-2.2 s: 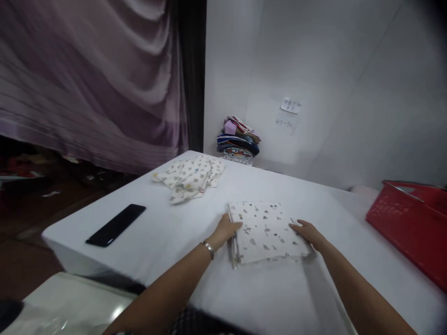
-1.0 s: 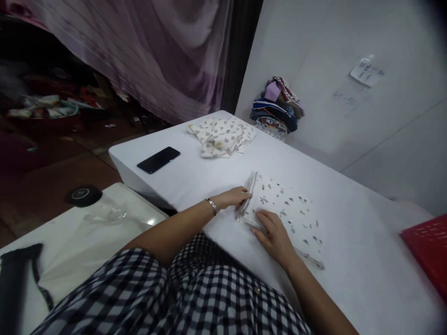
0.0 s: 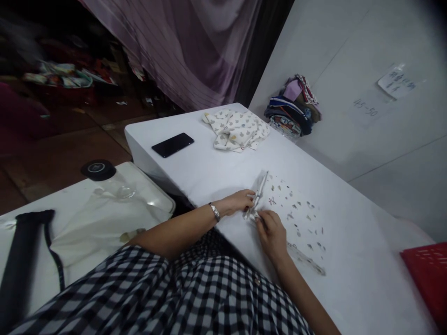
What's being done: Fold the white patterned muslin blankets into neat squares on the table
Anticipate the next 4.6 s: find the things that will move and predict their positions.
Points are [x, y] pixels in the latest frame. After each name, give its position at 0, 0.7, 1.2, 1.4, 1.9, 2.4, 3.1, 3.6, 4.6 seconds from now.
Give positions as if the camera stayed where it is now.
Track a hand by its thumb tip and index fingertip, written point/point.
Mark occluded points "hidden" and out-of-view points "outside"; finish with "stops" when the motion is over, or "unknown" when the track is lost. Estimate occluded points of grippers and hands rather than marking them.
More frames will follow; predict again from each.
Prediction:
left hand: [254, 208]/[260, 198] [256, 209]/[260, 200] [254, 211]/[250, 208] [251, 211]/[248, 211] [250, 217]/[247, 218] [249, 218]/[247, 219] [251, 217]/[246, 220] [248, 207]/[246, 209] [274, 194]/[266, 189]
right hand: [259, 220]/[256, 215] [266, 217]/[265, 217] [265, 218]/[264, 217] [264, 218]/[262, 217] [262, 219]/[260, 218] [257, 219]/[255, 218] [259, 217]/[255, 217] [254, 222]/[248, 214] [319, 229]/[316, 228]

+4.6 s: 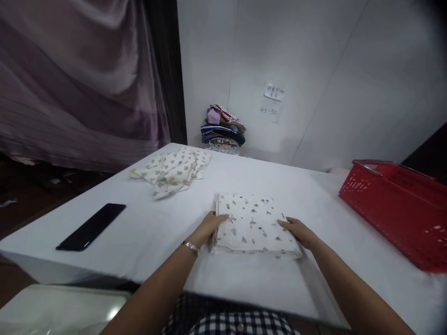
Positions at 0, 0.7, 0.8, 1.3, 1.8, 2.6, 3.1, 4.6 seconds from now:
white muslin blanket with small mixed prints: [253, 224] [254, 229] [253, 228] [264, 220] [253, 231] [251, 234] [255, 223] [264, 223]
left hand: [229, 215]/[224, 213] [229, 214]/[226, 213] [229, 214]/[226, 213] [259, 205]/[250, 197] [235, 204]/[232, 201] [230, 205]/[227, 195] [222, 188]/[216, 189] [263, 203]/[253, 204]
right hand: [279, 220]/[280, 219] [281, 226]/[280, 223] [281, 226]/[279, 223] [278, 214]/[273, 209] [283, 241]/[280, 239] [264, 215]/[261, 210] [270, 208]/[265, 211] [263, 213]/[263, 202]

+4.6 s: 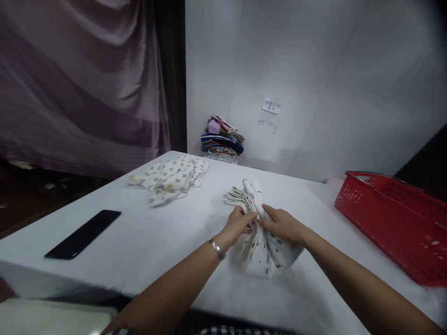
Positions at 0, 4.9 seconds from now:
cream muslin blanket with gray bunny print: [170, 177] [263, 149]
left hand: [259, 212]/[250, 213] [189, 145]/[184, 154]
right hand: [259, 221]/[259, 211] [319, 169]/[328, 161]

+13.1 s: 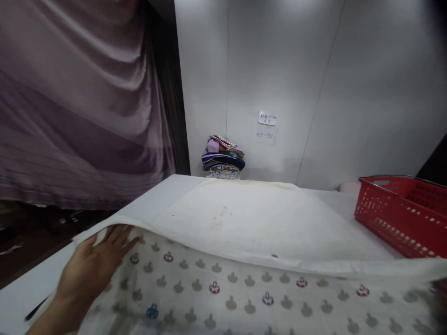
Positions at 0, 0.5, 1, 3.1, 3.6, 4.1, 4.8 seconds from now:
cream muslin blanket with gray bunny print: [244, 265] [250, 220] [254, 195] [266, 257] [257, 256] [249, 253] [256, 252]

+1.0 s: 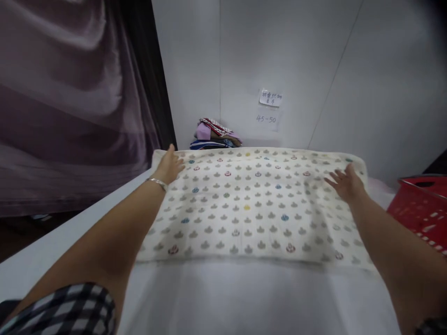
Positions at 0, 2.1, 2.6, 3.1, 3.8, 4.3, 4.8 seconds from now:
cream muslin blanket with gray bunny print: [255, 203] [278, 328] [262, 306] [251, 334] [259, 302] outside outside
left hand: [172, 148]/[180, 152] outside outside/[64, 326] outside [149, 237]/[150, 235] [187, 289]/[193, 263] [215, 267]/[213, 257]

